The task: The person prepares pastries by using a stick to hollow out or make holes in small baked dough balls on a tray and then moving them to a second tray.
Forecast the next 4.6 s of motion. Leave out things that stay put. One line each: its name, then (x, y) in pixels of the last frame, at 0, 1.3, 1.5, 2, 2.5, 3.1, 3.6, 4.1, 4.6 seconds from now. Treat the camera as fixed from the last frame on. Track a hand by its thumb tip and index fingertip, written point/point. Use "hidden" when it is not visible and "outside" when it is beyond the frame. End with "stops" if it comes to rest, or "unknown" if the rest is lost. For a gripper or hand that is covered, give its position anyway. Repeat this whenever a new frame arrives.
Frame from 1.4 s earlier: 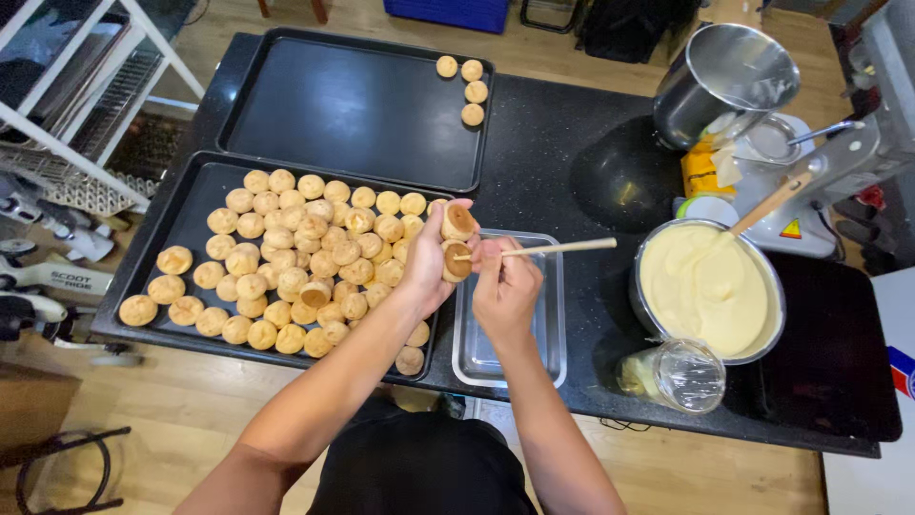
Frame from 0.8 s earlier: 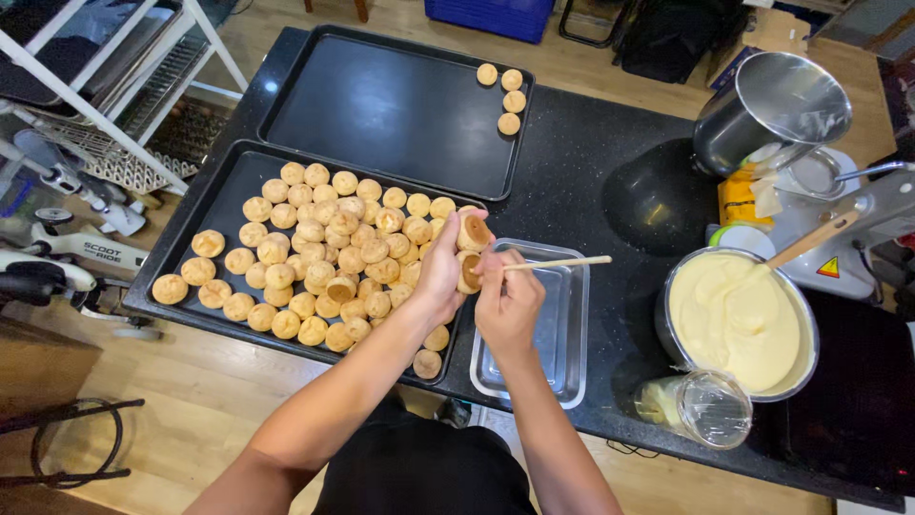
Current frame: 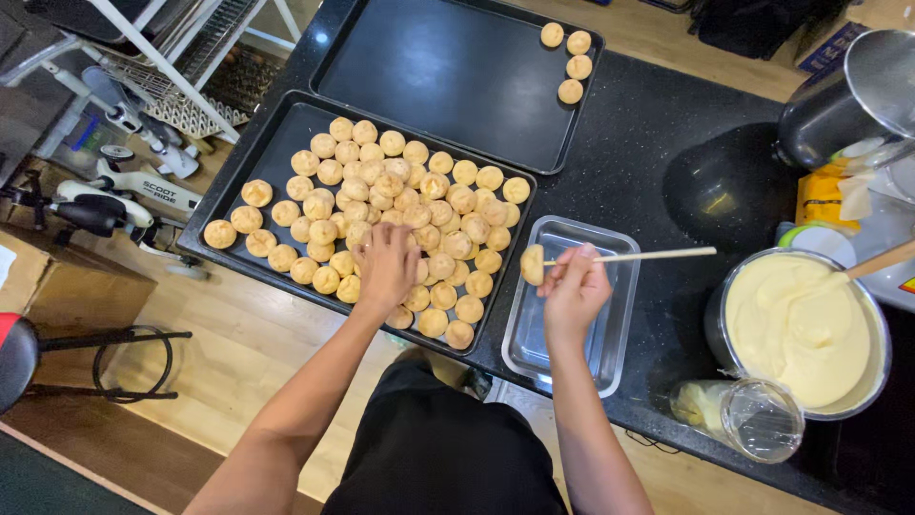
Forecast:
wooden chopstick: (629, 257) (603, 242) (581, 270) (538, 223) (581, 170) (653, 203) (621, 136) (675, 141) (737, 205)
small round pastry puff: (552, 34) (552, 34) (552, 34) (552, 34) (552, 34) (528, 89) (505, 140) (533, 199) (563, 240)
small round pastry puff: (579, 42) (579, 42) (579, 42) (579, 42) (579, 42) (558, 47) (519, 107) (555, 151) (593, 191)
left hand: (419, 250)/(407, 227) (520, 228)/(530, 252) (517, 218)/(526, 247) (460, 217)/(469, 237) (433, 156)/(424, 147) (559, 74)/(563, 47) (501, 86)/(527, 101) (536, 121)/(569, 138) (576, 154)/(612, 173)
right hand: (585, 249)/(561, 263) (559, 240)/(537, 252) (544, 247)/(530, 257) (501, 222)/(484, 239) (553, 157)/(532, 173) (626, 188)/(604, 196) (585, 120)/(566, 134) (613, 122)/(596, 136) (655, 180)/(631, 187)

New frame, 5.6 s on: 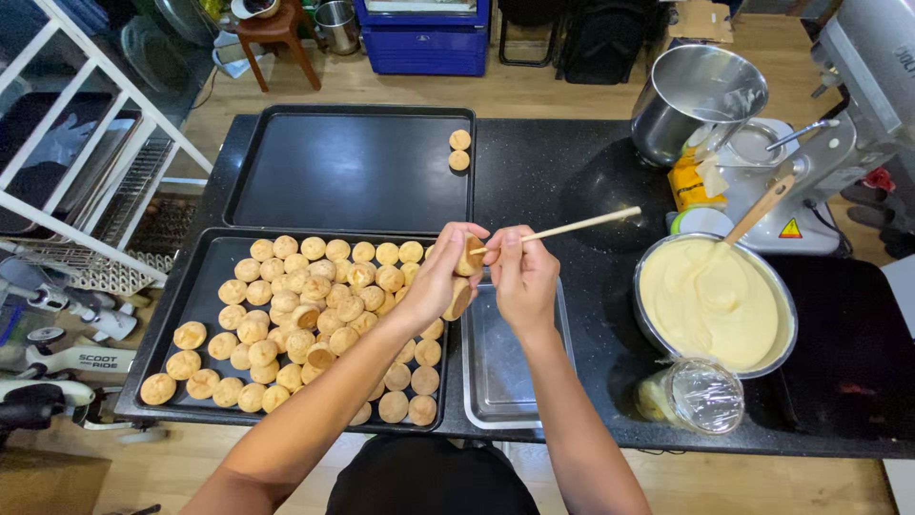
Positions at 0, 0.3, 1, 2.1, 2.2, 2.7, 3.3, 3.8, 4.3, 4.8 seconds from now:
wooden chopstick: (558, 230) (555, 244) (531, 236) (537, 283) (534, 281) (499, 274) (482, 288) (513, 253) (543, 231) (545, 243)
small round pastry puff: (457, 298) (458, 305) (445, 316) (459, 307) (458, 307) (433, 310) hidden hidden hidden hidden
small round pastry puff: (469, 255) (466, 263) (455, 277) hidden hidden hidden hidden hidden hidden hidden
small round pastry puff: (459, 160) (459, 160) (459, 160) (459, 160) (459, 160) (459, 160) (459, 160) (459, 160) (459, 174) (459, 192)
left hand: (456, 228)/(484, 235) (451, 241)/(481, 250) (445, 255)/(468, 261) (428, 342)/(428, 318) (435, 350)/(434, 329) (432, 275)/(451, 292) (425, 276)/(440, 291) (417, 261)/(400, 248) (467, 182)/(473, 134) (466, 166)/(462, 147)
right hand: (510, 233)/(490, 246) (516, 241)/(494, 253) (486, 245)/(472, 261) (502, 287)/(485, 303) (499, 286)/(484, 303) (461, 283)/(450, 297) (445, 289)/(442, 298) (488, 248)/(474, 262) (515, 226)/(501, 238) (522, 237)/(505, 246)

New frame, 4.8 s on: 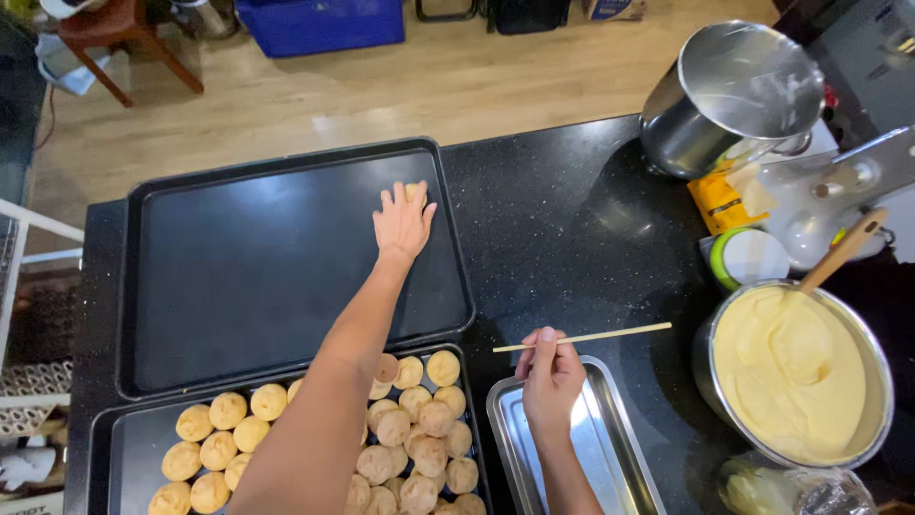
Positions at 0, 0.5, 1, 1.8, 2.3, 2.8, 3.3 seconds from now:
wooden chopstick: (582, 338) (705, 370) (696, 352) (659, 458) outside outside (410, 490)
small round pastry puff: (413, 192) (500, 343) outside outside outside outside hidden
small round pastry puff: (466, 326) (485, 382) outside outside outside outside hidden
left hand: (434, 208)/(423, 183) (449, 302)/(494, 286) (572, 467)/(582, 409) (537, 502)/(556, 456) (346, 508)/(380, 475) outside (242, 506)/(220, 485)
right hand: (549, 332)/(527, 345) (619, 348)/(584, 356) (606, 385)/(583, 407) outside/(577, 508) outside outside (377, 498)/outside

